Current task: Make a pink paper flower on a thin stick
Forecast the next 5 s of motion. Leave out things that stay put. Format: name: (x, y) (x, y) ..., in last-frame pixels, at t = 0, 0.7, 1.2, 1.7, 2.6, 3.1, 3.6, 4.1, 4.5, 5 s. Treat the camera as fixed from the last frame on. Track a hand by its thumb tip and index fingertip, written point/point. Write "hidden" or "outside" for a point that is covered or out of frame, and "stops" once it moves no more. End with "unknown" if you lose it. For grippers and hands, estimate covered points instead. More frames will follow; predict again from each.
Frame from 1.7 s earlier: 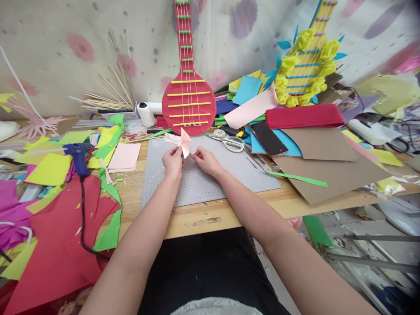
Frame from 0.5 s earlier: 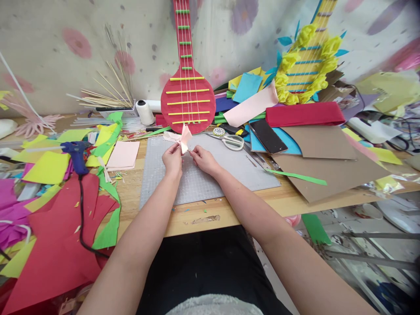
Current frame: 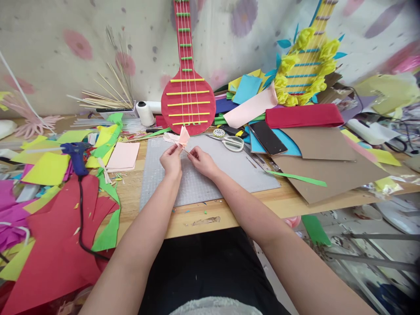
pink folded paper flower: (183, 138) (184, 140) (185, 141) (185, 139) (192, 152) (200, 154) (199, 152) (198, 149) stops
thin wooden stick: (188, 152) (189, 153) (189, 153) (191, 153) (202, 140) (202, 140) (203, 137) (199, 134) (197, 143) (197, 144)
left hand: (182, 145)/(181, 144) (181, 147)/(180, 144) (181, 147)/(181, 144) (180, 145)/(180, 142) (182, 154)/(183, 143) (199, 160)/(201, 153) (196, 161)/(199, 157) (191, 154)/(194, 150) (190, 157)/(196, 149) (193, 156)/(193, 142)
right hand: (189, 155)/(190, 157) (191, 155)/(193, 158) (190, 156)/(192, 159) (192, 157)/(195, 157) (200, 151)/(204, 148) (200, 151)/(205, 149) (201, 147)/(206, 146) (204, 146)/(196, 138) (198, 156)/(194, 148) (201, 154)/(195, 151)

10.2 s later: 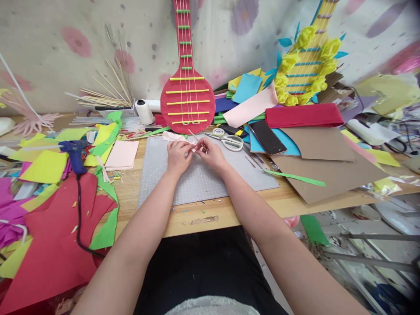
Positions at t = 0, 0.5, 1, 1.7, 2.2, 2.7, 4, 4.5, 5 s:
thin wooden stick: (196, 138) (195, 137) (194, 138) (193, 137) (193, 137) (198, 135) (196, 139) (197, 138) (196, 152)
left hand: (191, 150)/(195, 147) (189, 148)/(193, 145) (190, 148)/(193, 145) (189, 149)/(193, 146) (190, 149)/(193, 146) (190, 151)/(194, 149) (188, 149)/(189, 152) stops

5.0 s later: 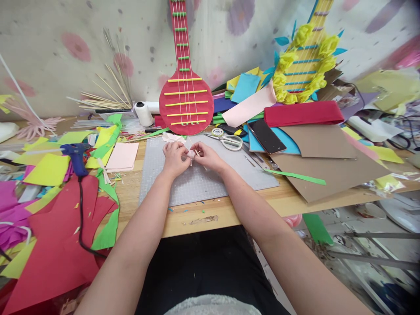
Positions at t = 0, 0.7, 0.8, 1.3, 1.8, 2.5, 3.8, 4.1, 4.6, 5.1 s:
pink folded paper flower: (191, 154) (190, 140) (190, 141) (186, 141) (180, 143) (184, 143) (184, 142) (188, 146) (190, 149) (184, 149)
thin wooden stick: (195, 152) (196, 148) (195, 148) (188, 155) (182, 159) (188, 150) (194, 152) (197, 153) (196, 155) (191, 155)
left hand: (189, 157)/(188, 155) (187, 149)/(186, 149) (187, 147)/(186, 150) (184, 145)/(180, 149) (179, 147)/(177, 147) (184, 151)/(183, 147) (188, 154)/(187, 149) (189, 154)/(186, 146) (189, 154)/(186, 147) (185, 149)/(182, 147)
right hand: (192, 158)/(191, 151) (197, 151)/(193, 145) (197, 152)/(190, 146) (193, 157)/(182, 153) (189, 161)/(188, 160) (194, 151)/(193, 152) (199, 153)/(200, 155) (198, 154)/(199, 156) (197, 154)/(199, 158) (191, 155)/(192, 161)

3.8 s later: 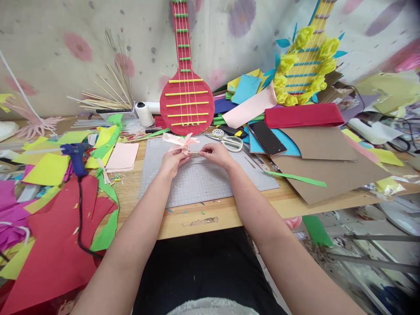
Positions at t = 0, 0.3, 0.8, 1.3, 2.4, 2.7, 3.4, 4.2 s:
pink folded paper flower: (184, 143) (188, 147) (190, 150) (185, 150) (182, 147) (183, 146) (183, 145) (185, 151)
left hand: (188, 155)/(188, 149) (190, 155)/(187, 147) (189, 154)/(187, 148) (186, 150)/(183, 147) (181, 151)/(173, 148) (182, 150)/(175, 149) (180, 146)/(170, 149) (181, 150)/(180, 149)
right hand: (200, 153)/(200, 156) (198, 154)/(199, 157) (198, 155)/(199, 159) (191, 156)/(192, 162) (192, 156)/(199, 159) (194, 155)/(198, 159) (194, 154)/(198, 157) (195, 150)/(196, 157)

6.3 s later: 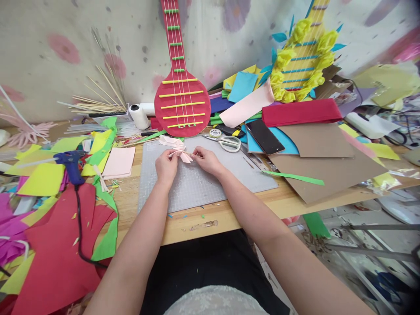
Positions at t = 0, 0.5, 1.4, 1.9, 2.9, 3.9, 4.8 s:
left hand: (179, 153)/(177, 152) (178, 152)/(173, 149) (181, 156)/(179, 150) (184, 156)/(178, 151) (184, 154)/(183, 152) (187, 157)/(187, 157) (183, 156)/(184, 155)
right hand: (190, 155)/(194, 158) (192, 155)/(193, 158) (197, 157)/(197, 158) (197, 155)/(198, 157) (188, 154)/(201, 160) (191, 156)/(204, 160) (187, 156)/(186, 154)

